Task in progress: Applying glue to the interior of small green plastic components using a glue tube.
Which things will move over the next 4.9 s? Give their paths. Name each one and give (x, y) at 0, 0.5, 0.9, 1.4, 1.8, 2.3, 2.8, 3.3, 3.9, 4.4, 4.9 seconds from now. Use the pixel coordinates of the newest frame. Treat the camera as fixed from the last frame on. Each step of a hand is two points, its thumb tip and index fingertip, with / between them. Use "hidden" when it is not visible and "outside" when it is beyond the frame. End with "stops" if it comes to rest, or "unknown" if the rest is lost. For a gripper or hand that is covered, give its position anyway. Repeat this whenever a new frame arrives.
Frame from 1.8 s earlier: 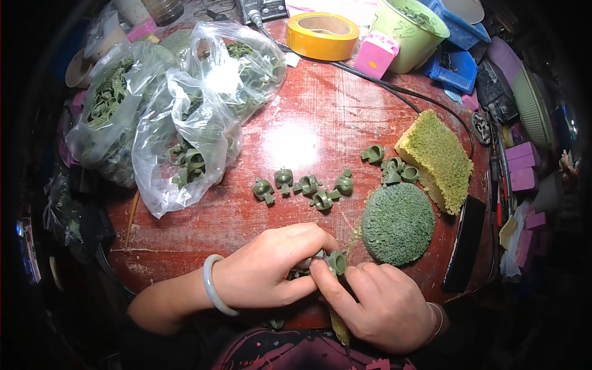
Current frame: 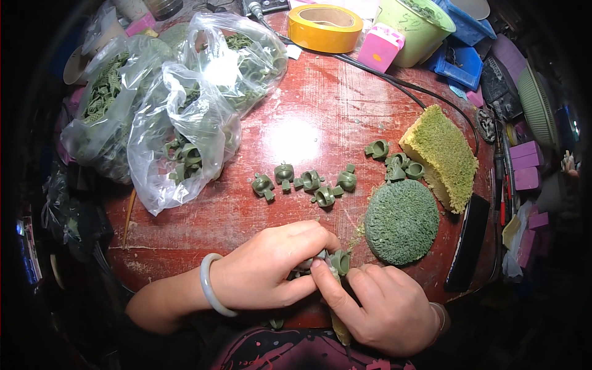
yellow wrapped pen-shaped tool: (337, 312) (337, 312) (337, 313) (337, 313) (337, 313) (336, 314) (336, 312) (342, 314) (397, 292) (386, 308) (393, 297)
small green ring-shaped component: hidden (338, 261) (339, 261) (340, 262) (339, 262) (339, 262) (339, 262) (342, 254) (338, 258) (331, 251) (330, 252)
handful of small green components: hidden (302, 267) (301, 267) (302, 268) (302, 267) (301, 267) (302, 267) (305, 254) (296, 245) (289, 236) (288, 237)

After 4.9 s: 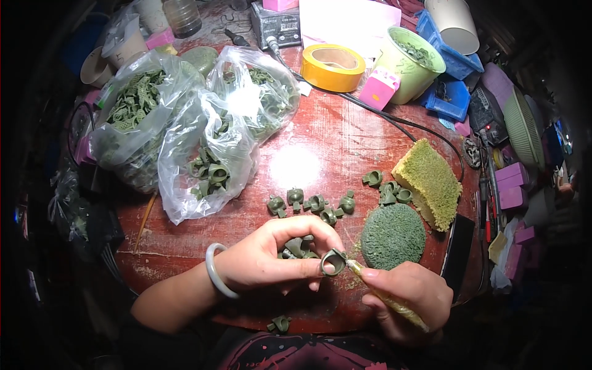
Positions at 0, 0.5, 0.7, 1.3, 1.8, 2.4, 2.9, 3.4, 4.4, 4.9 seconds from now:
yellow wrapped pen-shaped tool: (387, 296) (383, 299) (363, 303) (360, 295) (347, 296) (342, 293) (342, 293) (344, 295) (341, 306) (360, 317)
small green ring-shaped component: (333, 263) (337, 272) (338, 274) (338, 279) (334, 277) (332, 271) (333, 270) (334, 269) (336, 275) (337, 278)
handful of small green components: (298, 249) (301, 257) (306, 265) (304, 264) (305, 262) (307, 264) (307, 264) (307, 264) (316, 279) (315, 278)
left hand: (324, 272)/(335, 253) (325, 281)/(339, 262) (327, 290)/(341, 264) (325, 293)/(346, 258) (324, 283)/(344, 255) (322, 279)/(340, 254) (321, 279)/(340, 253) (321, 280)/(340, 254) (325, 294)/(340, 264) (327, 289)/(345, 263)
right hand: (354, 294)/(360, 268) (362, 295)/(359, 268) (341, 305)/(338, 277) (340, 298)/(338, 273) (342, 304)/(326, 279) (340, 304)/(326, 273) (343, 302)/(327, 272) (343, 302)/(328, 274) (337, 316)/(325, 291) (356, 324)/(342, 300)

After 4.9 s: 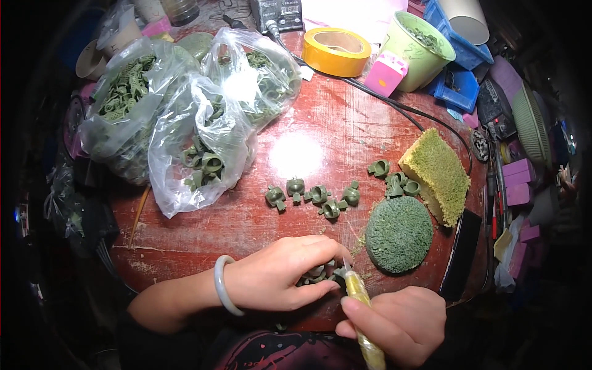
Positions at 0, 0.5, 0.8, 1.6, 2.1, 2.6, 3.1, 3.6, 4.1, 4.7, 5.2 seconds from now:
yellow wrapped pen-shaped tool: (364, 319) (363, 318) (357, 314) (347, 314) (345, 312) (344, 312) (335, 290) stops
right hand: (359, 326)/(345, 302) (354, 324)/(343, 299) (346, 317)/(342, 292) (339, 323)/(336, 299) (326, 316)/(330, 294) (337, 320)/(336, 301) (345, 309)/(327, 283) (340, 306)/(328, 282) stops

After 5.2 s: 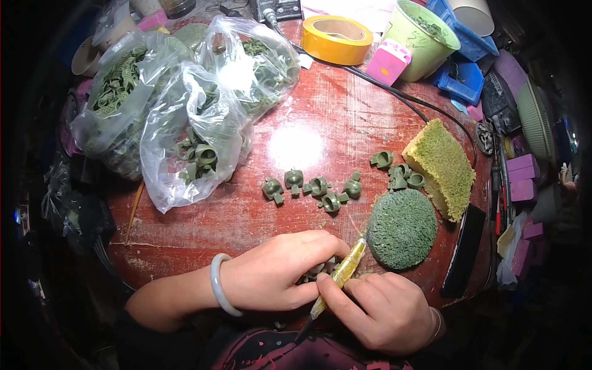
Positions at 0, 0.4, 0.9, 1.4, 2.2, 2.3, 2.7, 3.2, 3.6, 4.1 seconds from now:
yellow wrapped pen-shaped tool: (335, 284) (335, 285) (368, 296) (375, 292) (358, 287) (357, 287) (353, 283) (349, 277) (350, 274) (350, 271)
handful of small green components: (315, 269) (315, 270) (314, 266) (307, 253) (310, 263) (309, 262) (310, 259) (311, 261) stops
left hand: (322, 285)/(351, 254) (323, 285)/(350, 255) (330, 280)/(350, 254) (327, 268)/(344, 248) (329, 286)/(348, 256) (328, 287)/(348, 256) (327, 280)/(354, 243) (325, 274)/(348, 252) (328, 275)/(345, 256) (328, 275)/(343, 258)
right hand: (341, 303)/(327, 279) (340, 303)/(326, 280) (344, 301)/(359, 278) (347, 290)/(360, 259) (338, 297)/(343, 272) (338, 297)/(343, 274) (343, 296)/(341, 273) (348, 294)/(338, 269) stops

